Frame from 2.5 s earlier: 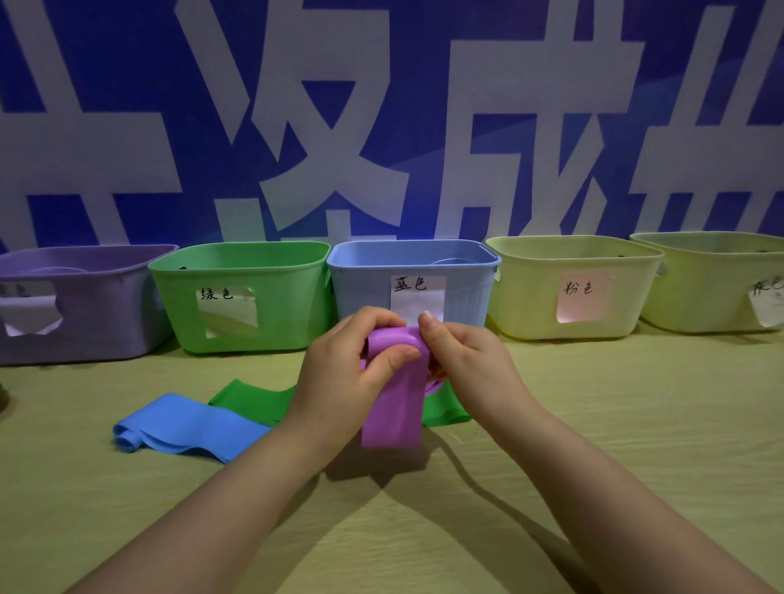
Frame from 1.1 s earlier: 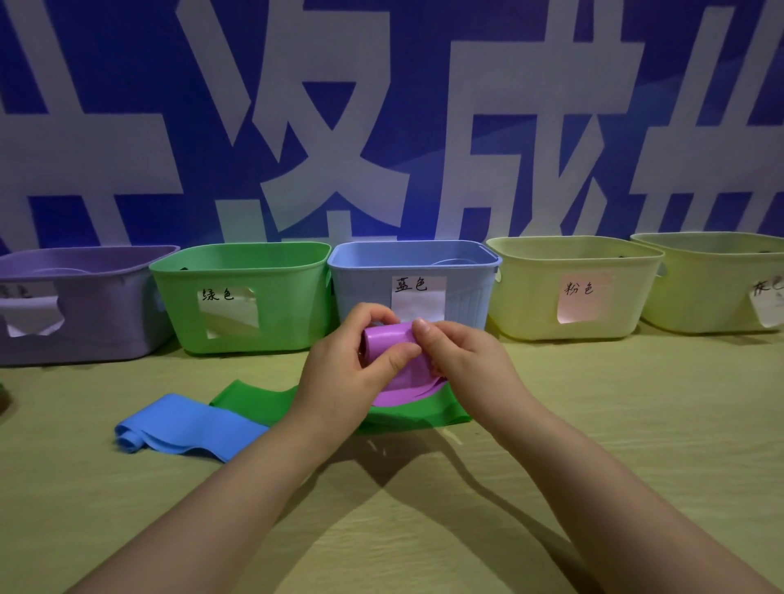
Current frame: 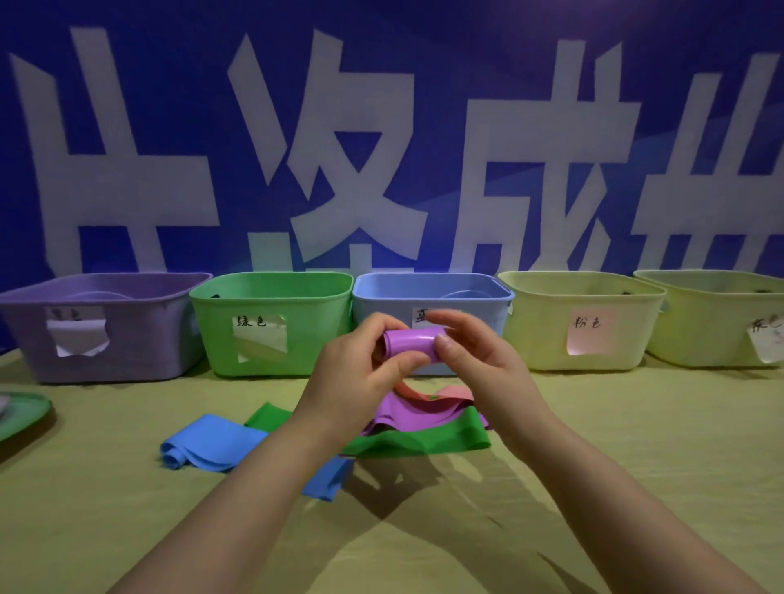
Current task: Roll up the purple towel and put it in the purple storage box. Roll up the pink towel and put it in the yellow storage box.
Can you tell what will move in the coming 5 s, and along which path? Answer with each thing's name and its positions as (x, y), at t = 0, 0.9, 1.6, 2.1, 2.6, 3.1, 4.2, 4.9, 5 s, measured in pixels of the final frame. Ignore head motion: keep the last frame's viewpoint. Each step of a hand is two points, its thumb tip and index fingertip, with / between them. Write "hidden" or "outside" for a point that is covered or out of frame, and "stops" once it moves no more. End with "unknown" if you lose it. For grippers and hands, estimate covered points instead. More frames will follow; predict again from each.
purple towel: (413, 343) outside (104, 284) hidden hidden hidden hidden hidden hidden
pink towel: (441, 393) (441, 393) (441, 393) (441, 393) (441, 393) (441, 393) (463, 412) (442, 395) (431, 403)
left hand: (431, 355)/(411, 344) outside/(5, 311) (101, 281)/(100, 268) (109, 271)/(109, 263) (207, 280)/(216, 290) (460, 316)/(454, 327) (477, 392)/(479, 390) (478, 371)/(487, 364) (465, 374)/(472, 371)
right hand: (430, 341)/(418, 322) (12, 339)/(5, 310) (112, 279)/(115, 267) (111, 267)/(115, 268) (210, 287)/(217, 303) (451, 319)/(440, 333) (500, 386)/(491, 380) (480, 371)/(494, 364) (470, 375)/(485, 366)

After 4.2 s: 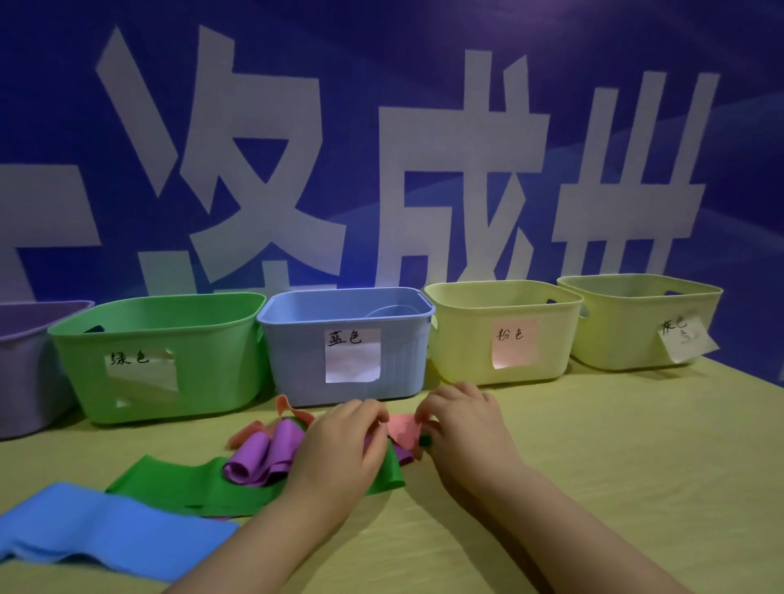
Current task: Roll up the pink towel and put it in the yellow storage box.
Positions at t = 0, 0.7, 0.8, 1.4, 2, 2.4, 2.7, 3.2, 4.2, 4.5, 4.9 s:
pink towel: (402, 431) (377, 421) (365, 434) (350, 443) (346, 440) (347, 445) (353, 437) (346, 433) (355, 419) (345, 423) (346, 424)
left hand: (387, 423)/(390, 420) (379, 403)/(388, 394) (364, 409)/(370, 405) (340, 415)/(345, 429) (355, 433)/(350, 426) (349, 429)/(353, 426) (343, 419)/(347, 430) (349, 420)/(350, 423) (354, 418)/(357, 417) (354, 424)/(355, 417) (364, 428)/(361, 405)
right hand: (415, 412)/(407, 406) (377, 404)/(388, 396) (364, 411)/(376, 400) (352, 414)/(353, 419) (355, 416)/(357, 424) (349, 422)/(351, 433) (347, 429)/(349, 433) (342, 424)/(342, 418) (356, 422)/(356, 417) (351, 419)/(346, 419) (361, 409)/(362, 422)

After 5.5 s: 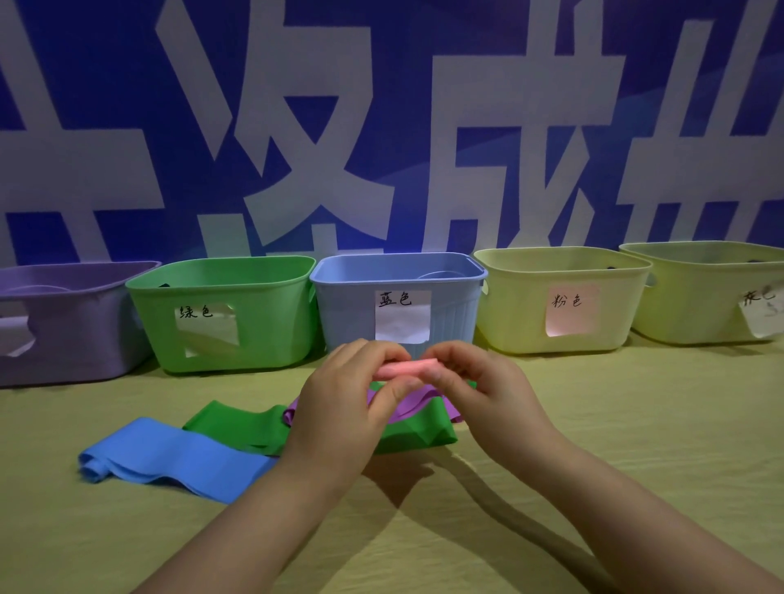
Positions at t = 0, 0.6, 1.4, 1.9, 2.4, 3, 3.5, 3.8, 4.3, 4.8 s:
pink towel: (407, 369) (408, 372) (407, 411) (416, 417) (421, 416) (413, 417) (412, 417) (410, 416) (407, 421) (404, 425)
left hand: (419, 371)/(410, 364) (428, 384)/(419, 360) (425, 372)/(421, 356) (427, 383)/(421, 353) (436, 383)/(431, 370) (422, 379)/(419, 357) (404, 366)/(407, 359) (414, 359)/(411, 349) (415, 368)/(419, 363) (406, 377)/(420, 354)
right hand: (413, 362)/(415, 372) (422, 362)/(418, 367) (424, 362)/(411, 356) (423, 366)/(430, 358) (430, 375)/(441, 354) (421, 367)/(420, 362) (417, 358)/(420, 371) (423, 369)/(425, 360) (411, 372)/(422, 359) (409, 379)/(418, 372)

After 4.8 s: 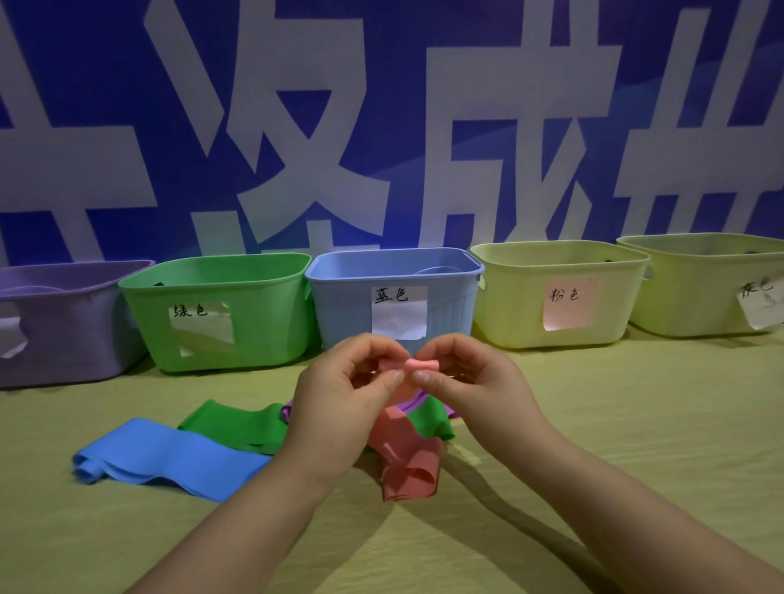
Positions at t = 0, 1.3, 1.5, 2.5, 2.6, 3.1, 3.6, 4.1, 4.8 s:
pink towel: (399, 421) (404, 417) (406, 418) (425, 415) (427, 412) (429, 408) (427, 405) (424, 409) (423, 410)
left hand: (401, 373)/(415, 349) (403, 362)/(401, 378) (406, 358)/(401, 386) (410, 373)/(416, 368) (405, 368)/(416, 368) (430, 379)/(419, 362) (418, 366)/(423, 381) (409, 360)/(404, 374) (414, 369)/(406, 393)
right hand: (405, 375)/(413, 368) (414, 357)/(409, 368) (401, 372)/(406, 361) (408, 359)/(415, 361) (408, 361)/(415, 340) (415, 360)/(425, 363) (415, 365)/(423, 363) (407, 371)/(419, 353) (409, 364)/(422, 354)

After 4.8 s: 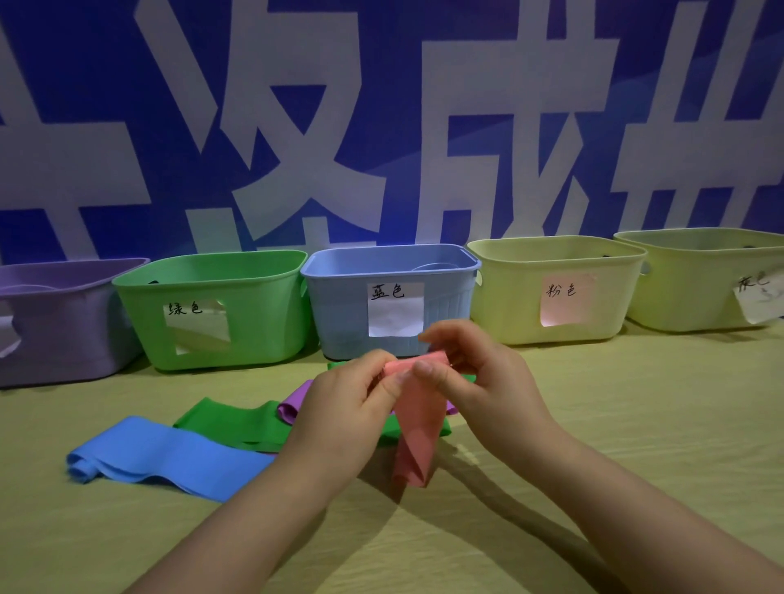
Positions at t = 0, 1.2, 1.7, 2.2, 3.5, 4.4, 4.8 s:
pink towel: (419, 407) (407, 406) (406, 394) (409, 378) (405, 365) (459, 296) (537, 250)
left hand: (409, 365)/(402, 389) (396, 354)/(398, 361) (408, 364)/(397, 370) (413, 369)/(410, 352) (409, 361)/(387, 379) (478, 293)/(466, 299) (536, 248)/(538, 241)
right hand: (404, 360)/(417, 350) (403, 377)/(412, 359) (406, 362)/(409, 347) (412, 361)/(409, 357) (408, 369)/(408, 364) (467, 296)/(453, 295) (544, 249)/(539, 238)

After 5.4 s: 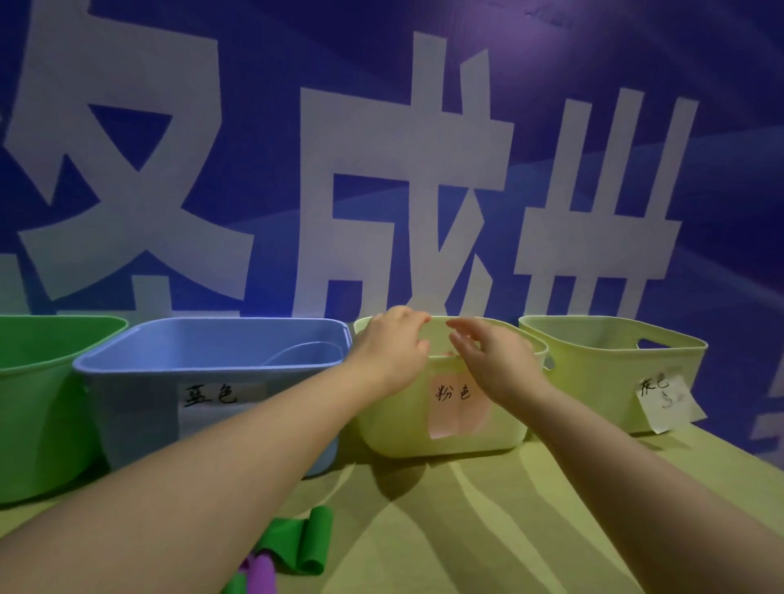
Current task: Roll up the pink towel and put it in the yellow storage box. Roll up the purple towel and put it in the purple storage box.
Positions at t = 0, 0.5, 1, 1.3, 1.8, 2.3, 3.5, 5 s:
purple towel: (257, 573) (257, 573) (257, 573) (257, 573) (202, 540) (205, 537) (128, 560) (146, 573)
left hand: (428, 329)/(430, 307) (289, 387)/(288, 411) outside outside outside outside/(3, 579) outside outside
right hand: (449, 328)/(444, 318) (314, 406)/(300, 407) (23, 568)/(13, 552) (141, 571)/(128, 538) (220, 528)/(253, 492) (211, 519)/(215, 488) outside outside

